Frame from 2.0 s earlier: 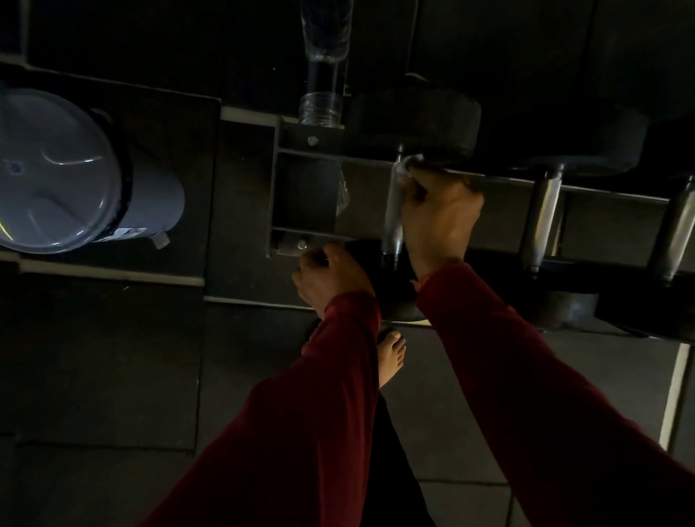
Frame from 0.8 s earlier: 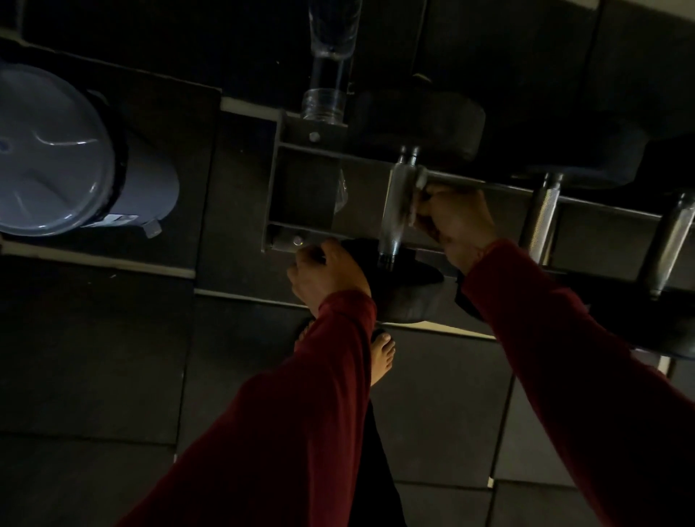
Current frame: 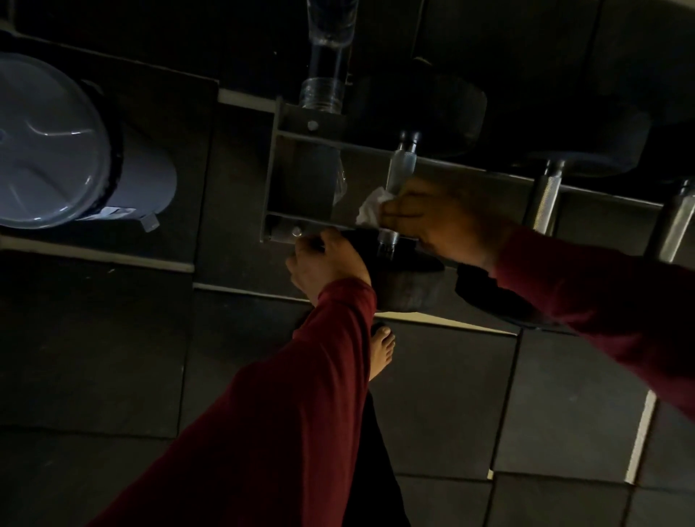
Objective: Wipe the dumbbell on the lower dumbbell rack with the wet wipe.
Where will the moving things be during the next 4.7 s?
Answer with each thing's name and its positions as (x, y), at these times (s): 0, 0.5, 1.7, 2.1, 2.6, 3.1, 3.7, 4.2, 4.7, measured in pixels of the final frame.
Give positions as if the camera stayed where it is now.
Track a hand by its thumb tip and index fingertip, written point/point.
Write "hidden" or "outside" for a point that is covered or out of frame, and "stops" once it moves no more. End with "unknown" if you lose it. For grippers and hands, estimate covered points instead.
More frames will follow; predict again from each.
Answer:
white wet wipe: (375, 209) (375, 184) (531, 249) (528, 246) (523, 247) (519, 239) (546, 209) (549, 178) (542, 178)
left hand: (320, 232)/(320, 235) (320, 232)/(321, 235) (501, 259)/(456, 249) (479, 259)/(460, 259) (489, 260)/(463, 260) (479, 258)/(457, 260) (484, 259)/(449, 257) (478, 258)/(453, 257) (487, 259)/(459, 256)
right hand: (408, 227)/(386, 217) (404, 197)/(390, 191) (539, 245)/(537, 251) (537, 248)/(533, 243) (525, 250)/(536, 246) (518, 240)/(532, 240) (549, 209)/(569, 217) (547, 193)/(543, 182) (544, 185)/(539, 179)

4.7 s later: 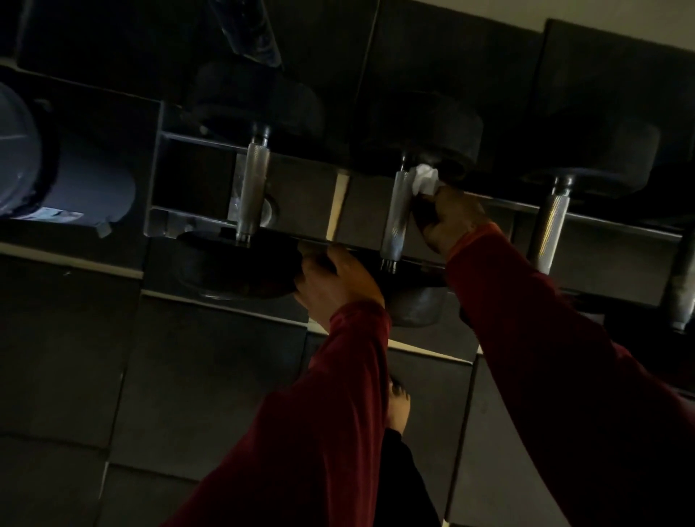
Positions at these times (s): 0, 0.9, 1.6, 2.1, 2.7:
white wet wipe: (425, 179) (386, 179) (421, 202) (421, 193) (387, 210)
right hand: (423, 186)/(426, 182) (388, 165)/(414, 169) (422, 211)/(422, 201) (414, 202)/(412, 192) (409, 217)/(402, 202)

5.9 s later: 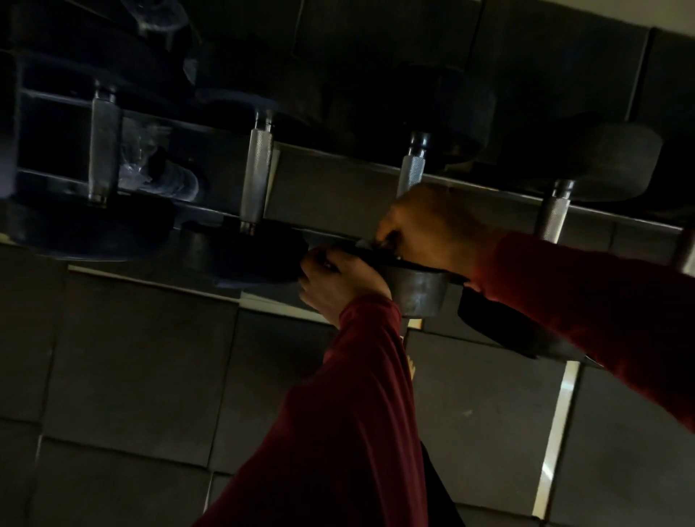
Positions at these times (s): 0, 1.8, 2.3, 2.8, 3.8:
white wet wipe: (375, 243) hidden (422, 158) (428, 158) (395, 154)

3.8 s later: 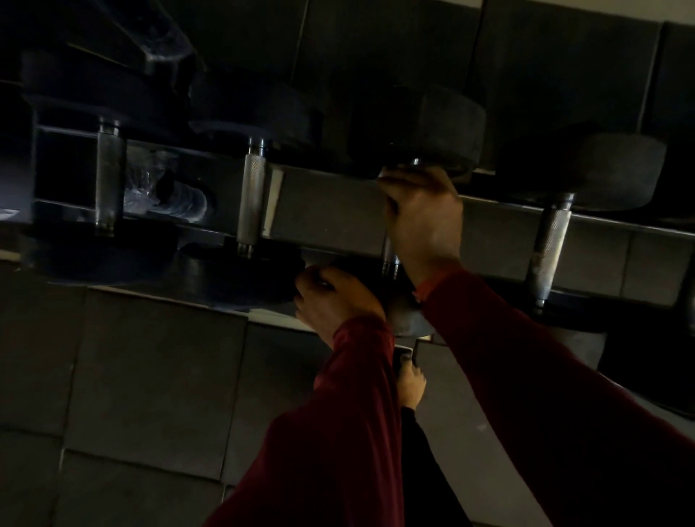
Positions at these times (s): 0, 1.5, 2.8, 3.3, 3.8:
white wet wipe: (386, 173) (410, 241) hidden hidden (497, 262)
left hand: (321, 273)/(316, 268) (321, 270)/(316, 267) (322, 272)/(313, 267) (321, 271)/(314, 268) (410, 323)/(377, 319)
right hand: (389, 191)/(382, 174) (403, 230)/(416, 227) unknown

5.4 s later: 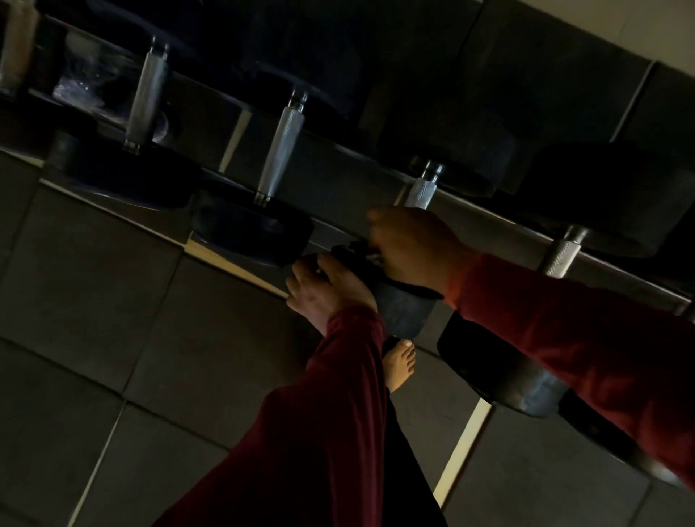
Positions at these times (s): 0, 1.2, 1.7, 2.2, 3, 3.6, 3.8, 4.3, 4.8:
white wet wipe: (372, 255) (409, 203) (419, 196) (429, 190) (414, 190) (428, 204) (428, 206) (421, 223) (420, 217)
left hand: (318, 258)/(319, 257) (326, 252)/(318, 256) stops
right hand: (384, 255)/(384, 251) (427, 190)/(426, 194) unknown

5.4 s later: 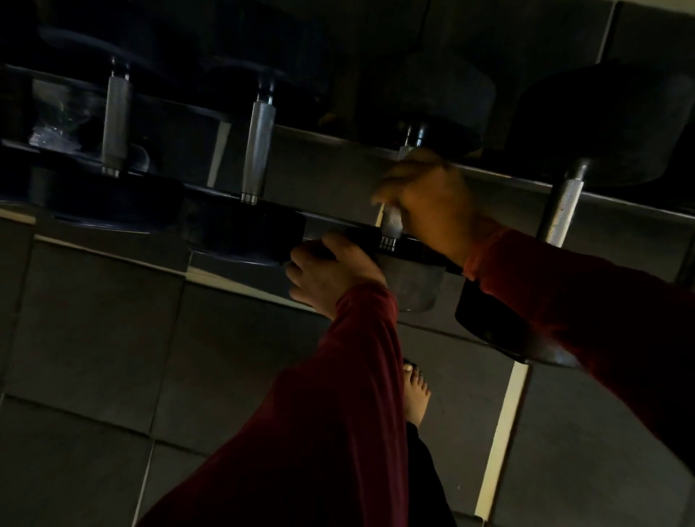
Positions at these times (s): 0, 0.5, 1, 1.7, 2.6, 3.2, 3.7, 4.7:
white wet wipe: hidden hidden (390, 228) (544, 267) (551, 270) (555, 272) (556, 270) (578, 222)
left hand: (323, 233)/(316, 246) (320, 239)/(314, 249) (320, 241)/(311, 247) (492, 290)/(475, 290) (486, 295)/(473, 289) (497, 294)/(473, 288) (495, 292)/(471, 291) (486, 289)/(463, 293)

